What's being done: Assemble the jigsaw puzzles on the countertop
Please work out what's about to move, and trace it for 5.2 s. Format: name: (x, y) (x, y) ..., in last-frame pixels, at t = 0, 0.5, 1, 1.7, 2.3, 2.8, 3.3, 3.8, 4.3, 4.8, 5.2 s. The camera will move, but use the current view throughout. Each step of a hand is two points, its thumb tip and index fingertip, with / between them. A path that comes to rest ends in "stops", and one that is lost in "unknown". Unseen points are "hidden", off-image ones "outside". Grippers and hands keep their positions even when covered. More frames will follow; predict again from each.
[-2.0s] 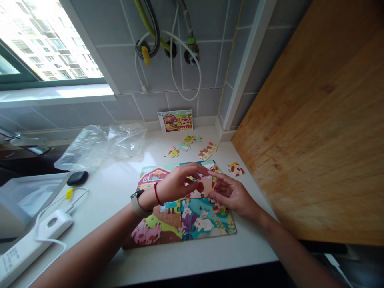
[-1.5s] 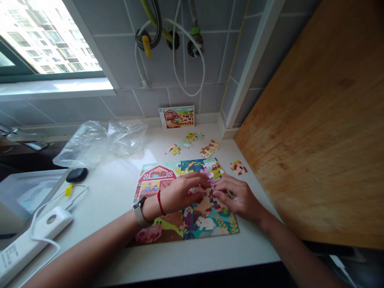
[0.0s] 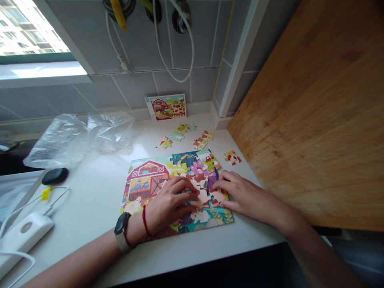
brown-spotted cow puzzle piece: (232, 158) (232, 158) (232, 158) (232, 158) (232, 158) (232, 158) (232, 158) (230, 159) (232, 159) (204, 179) (209, 180)
right hand: (220, 199)/(212, 192) (215, 197)/(209, 193) (209, 205)/(207, 198) (223, 198)/(215, 189) (220, 200)/(215, 198) (221, 200)/(215, 198) (222, 179)/(216, 171) (233, 163)/(225, 154) (232, 166)/(227, 153) (209, 185)/(199, 171) (214, 179)/(206, 173)

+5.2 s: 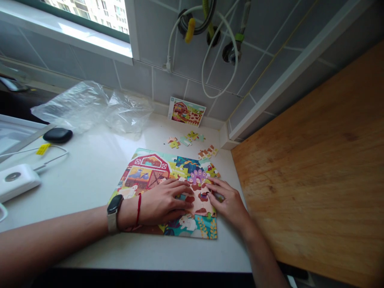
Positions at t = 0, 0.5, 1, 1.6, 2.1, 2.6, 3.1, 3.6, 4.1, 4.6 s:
right hand: (210, 192)/(204, 184) (209, 191)/(205, 187) (206, 192)/(206, 177) (209, 187)/(209, 185) (205, 191)/(208, 186) (221, 179)/(219, 184) (221, 178)/(219, 181) (207, 164)/(209, 159) (207, 166)/(212, 168) (205, 176)/(212, 172)

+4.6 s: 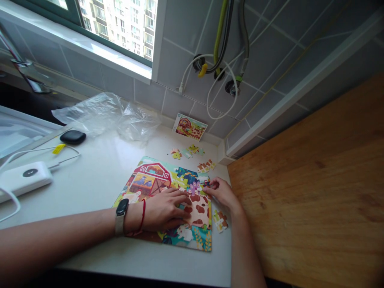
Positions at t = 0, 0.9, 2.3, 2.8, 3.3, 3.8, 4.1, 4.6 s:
right hand: (203, 188)/(209, 185) (203, 175)/(206, 169) (204, 178)/(204, 175) (205, 177)/(205, 176) (204, 177)/(205, 176) (207, 173)/(207, 172) (210, 171)/(209, 170) (199, 169)/(205, 166)

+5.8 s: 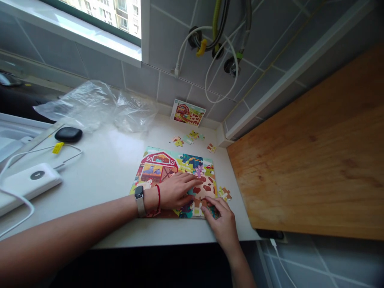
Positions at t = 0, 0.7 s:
left hand: (194, 197)/(204, 185) (190, 178)/(199, 175)
right hand: (204, 205)/(203, 197) (196, 218)/(193, 207)

